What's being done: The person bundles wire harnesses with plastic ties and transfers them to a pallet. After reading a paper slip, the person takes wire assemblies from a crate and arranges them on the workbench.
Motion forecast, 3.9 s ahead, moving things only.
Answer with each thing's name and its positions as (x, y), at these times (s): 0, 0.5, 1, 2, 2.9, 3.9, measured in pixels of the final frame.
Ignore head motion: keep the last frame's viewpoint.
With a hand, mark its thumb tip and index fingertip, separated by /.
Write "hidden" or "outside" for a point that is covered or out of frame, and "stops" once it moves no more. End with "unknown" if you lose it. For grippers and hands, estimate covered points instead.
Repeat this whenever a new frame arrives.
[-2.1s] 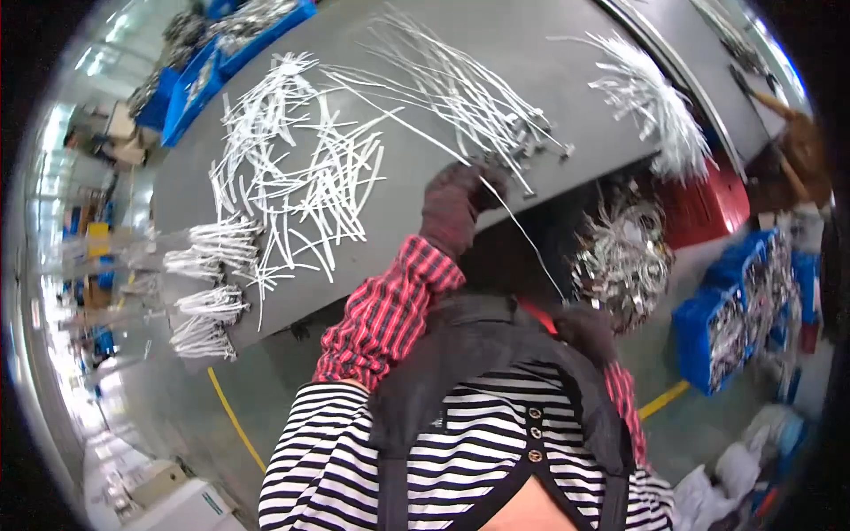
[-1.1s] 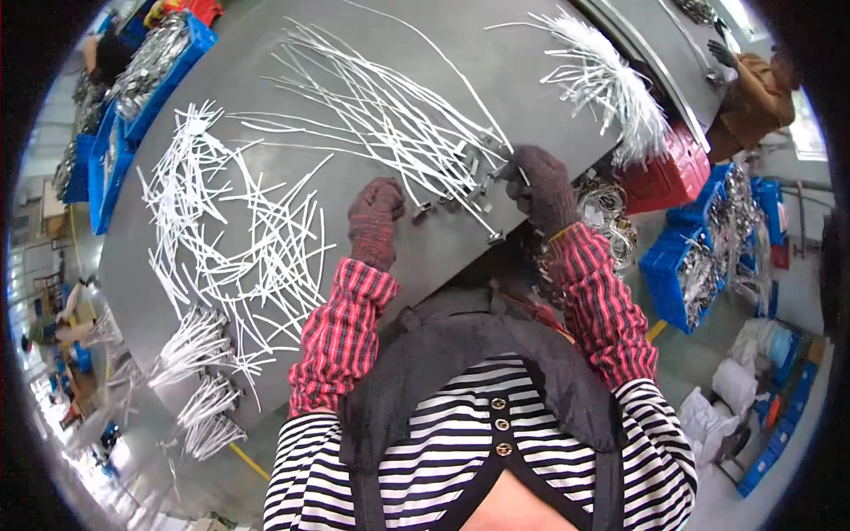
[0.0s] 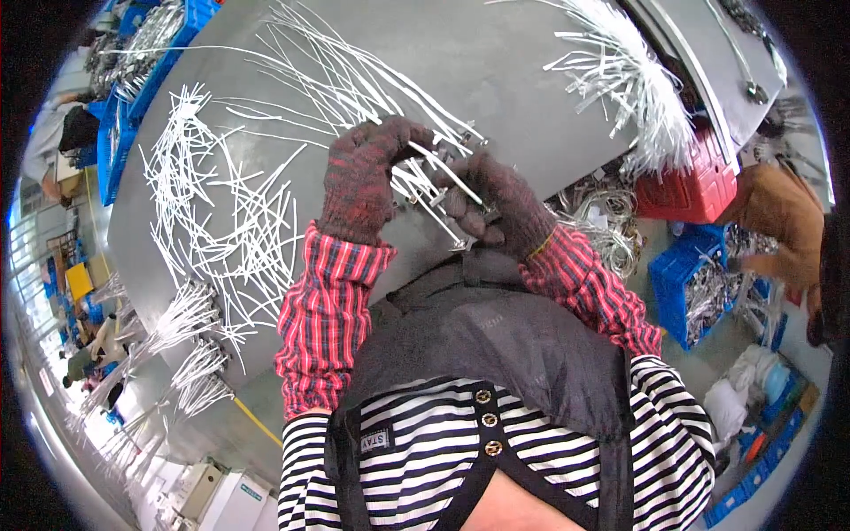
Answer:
bundle of white-sleeved wires with metal clips: (365, 96) (365, 96) (366, 122) outside (316, 74) (347, 99)
single white-sleeved wire: (405, 143) (451, 59) hidden hidden hidden hidden
left hand: (395, 128)/(420, 138) (328, 173)/(337, 169) (404, 155)/(403, 148) unknown
right hand: (471, 159)/(439, 188) (489, 129)/(487, 127) (373, 129)/(388, 130) (341, 91)/outside (465, 60)/(468, 38) (441, 188)/(430, 169)

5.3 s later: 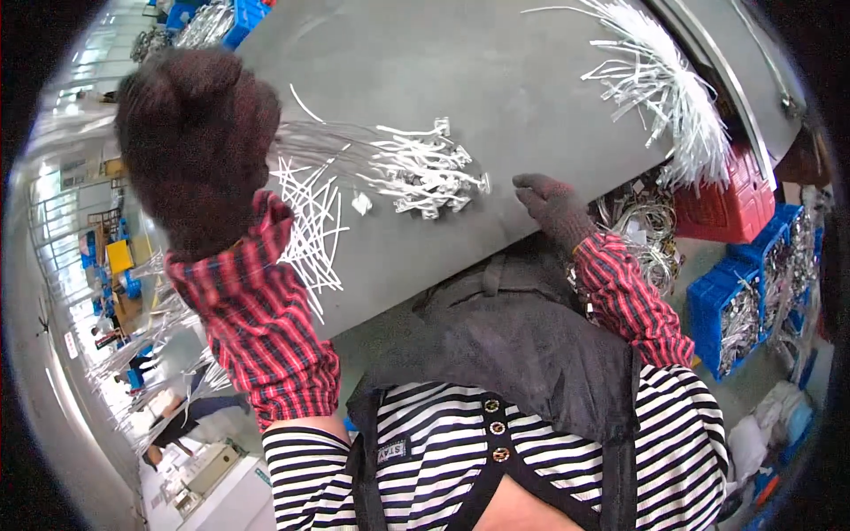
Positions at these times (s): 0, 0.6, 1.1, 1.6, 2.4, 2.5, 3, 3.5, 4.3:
bundle of white-sleeved wires with metal clips: (339, 149) (332, 158) (334, 162) (336, 161) (331, 132) (361, 136) (430, 134) (442, 152) (443, 149)
left hand: (156, 83)/(211, 71) (211, 118)/(266, 72) (192, 113)/(234, 96) (216, 94)/(260, 82) outside (203, 10)/(275, 7) (413, 289)/(417, 278) (435, 249)/(432, 248) (451, 244)/(448, 252)
right hand: (520, 192)/(519, 181) (459, 166)/(455, 155) (493, 155)/(476, 129) (470, 144)/(457, 133) (338, 178)/(321, 124) (351, 156)/(352, 139) (404, 189)/(404, 185) (426, 220)/(412, 209) (487, 125)/(492, 118)

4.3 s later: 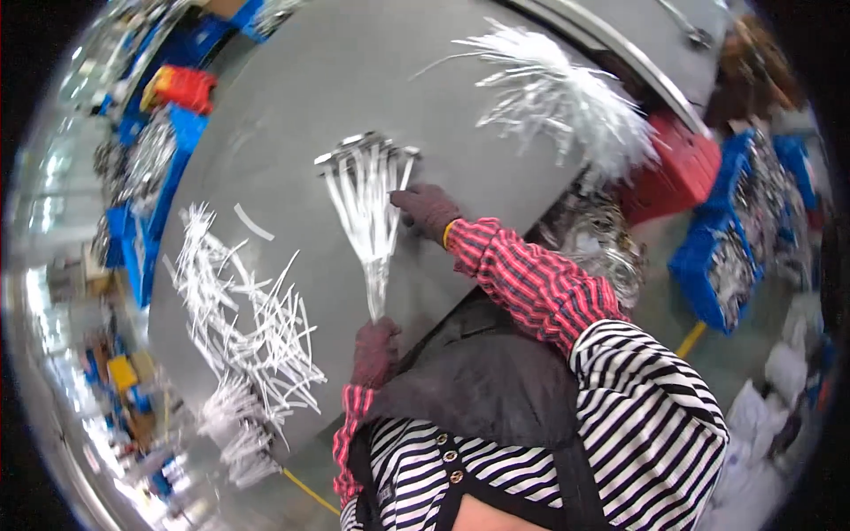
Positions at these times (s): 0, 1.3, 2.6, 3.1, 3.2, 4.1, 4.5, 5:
bundle of white-sleeved wires with metal clips: (373, 239) (376, 238) (344, 250) (370, 267) (375, 271) (366, 279) stops
bunch of translucent plastic ties: (564, 93) (500, 158) (467, 203) stops
single translucent plastic tie: hidden hidden (376, 331) (387, 326) (369, 308) (406, 298) (412, 313) (404, 302)
left hand: (400, 321)/(401, 328) (395, 306)/(399, 317) (390, 322)/(388, 303) (403, 325)/(407, 309) (402, 322)/(404, 315) (377, 318)/(379, 315) (382, 315)/(379, 302) (372, 310)/(376, 299)
right hand: (407, 203)/(412, 194) (461, 162)/(457, 155) (344, 289)/(348, 285) (406, 301)/(403, 305) (412, 319)/(408, 319) (389, 318)/(391, 317) (399, 306)/(402, 308) (403, 304)/(388, 293)

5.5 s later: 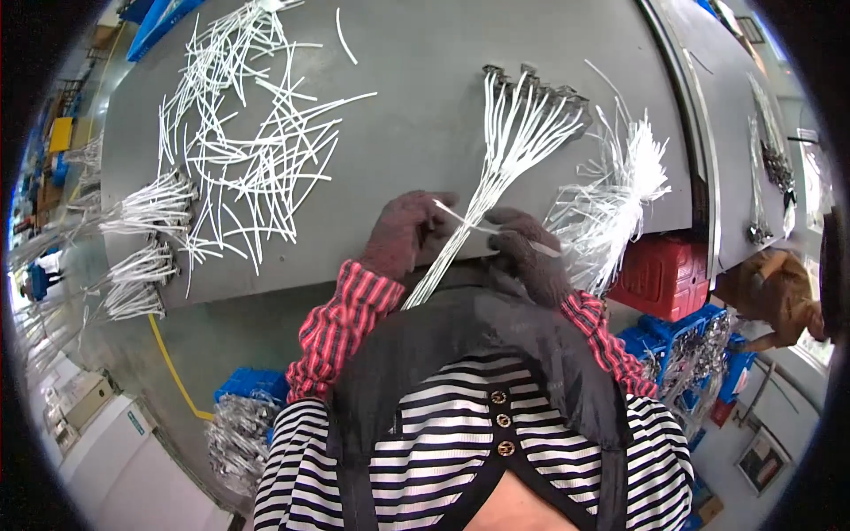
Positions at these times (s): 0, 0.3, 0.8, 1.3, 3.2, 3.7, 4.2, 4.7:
bundle of white-sleeved wires with metal clips: (497, 179) (497, 179) (497, 179) (497, 179) (476, 142) (478, 139) (467, 158) (456, 169)
single translucent plastic tie: (475, 226) (473, 236) (473, 202) (472, 216) (398, 176) stops
left hand: (439, 211)/(443, 211) (424, 197)/(420, 217) (458, 199)/(459, 188) (463, 225)/(457, 215) (462, 97)/(463, 100) (480, 97)/(483, 94) (445, 133)/(441, 130) (387, 260)/(380, 255)
right hand: (500, 242)/(495, 237) (496, 246)/(500, 248) (470, 221)/(468, 221) (474, 222)/(475, 206) (485, 73)/(493, 62) (477, 61)/(472, 56) (484, 78)/(478, 68) (490, 93)/(482, 89)

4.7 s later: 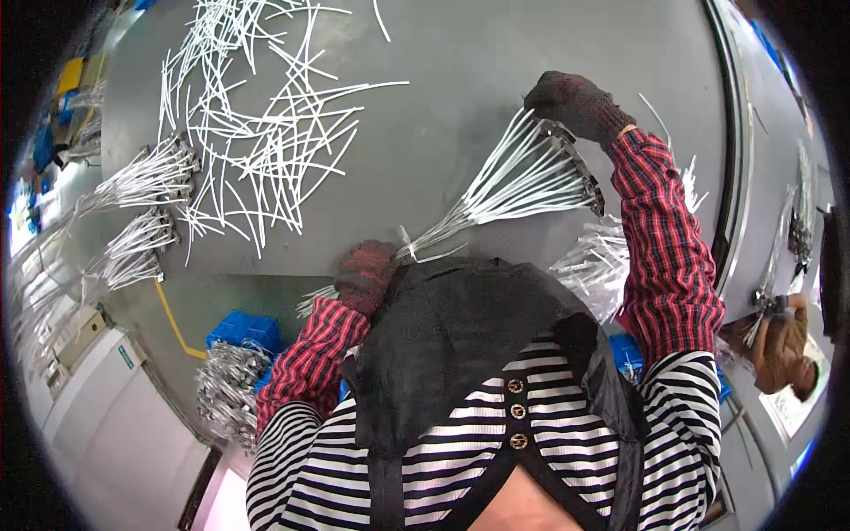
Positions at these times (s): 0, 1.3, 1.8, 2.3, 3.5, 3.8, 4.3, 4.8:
bundle of white-sleeved wires with metal clips: (485, 202) (472, 204) (477, 202) (481, 197) (581, 181) (396, 256) (121, 339) (106, 308)
single translucent plastic tie: (409, 248) (409, 248) (409, 248) (413, 240) (643, 191) (366, 232) (115, 312) (82, 291)
left hand: (394, 263)/(388, 254) (402, 249)/(396, 239) (403, 248)/(397, 240) (397, 251)/(397, 241) (362, 312)/(358, 297) (282, 322)/(279, 309) (183, 358)/(187, 350) (149, 346)/(148, 341)
right hand: (539, 113)/(531, 104) (548, 136)/(543, 125) (565, 125)/(556, 115) (584, 83)/(584, 57) (617, 103)/(606, 77) (378, 134)/(378, 83) (74, 315)/(81, 299) (89, 287)/(88, 269)

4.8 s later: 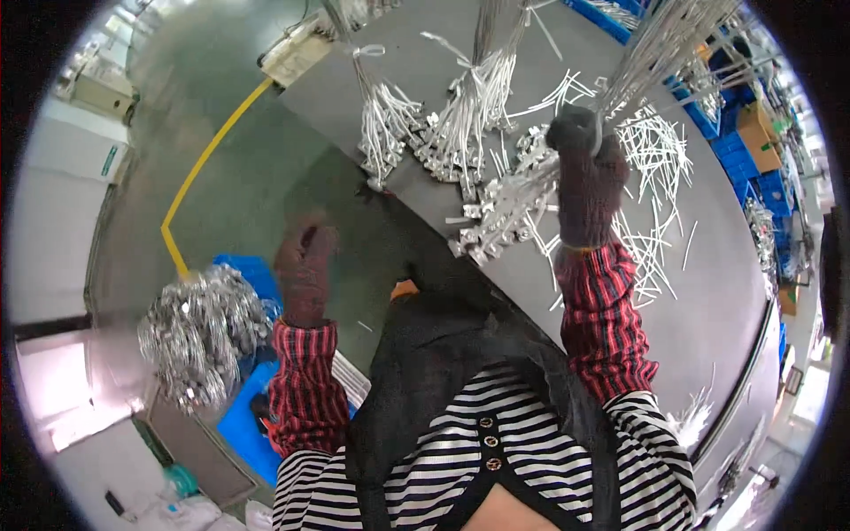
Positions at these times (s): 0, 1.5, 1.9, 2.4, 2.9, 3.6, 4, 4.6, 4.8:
bundle of white-sleeved wires with metal clips: (551, 173) (449, 68) (364, 48) (324, 44) (323, 57) (314, 57) (314, 57) hidden hidden
bunch of tied wire bundles: (445, 106) (419, 64) (348, 48) (317, 44) (323, 51) (316, 51) (316, 51) hidden hidden
left hand: (327, 229)/(319, 217) (225, 55)/(236, 51) (175, 133)/(184, 129) (179, 193)/(178, 197) (173, 188)/(173, 190) (223, 78)/(222, 82) (261, 109)/(280, 114) (334, 224)/(345, 232) (401, 227)/(412, 238)

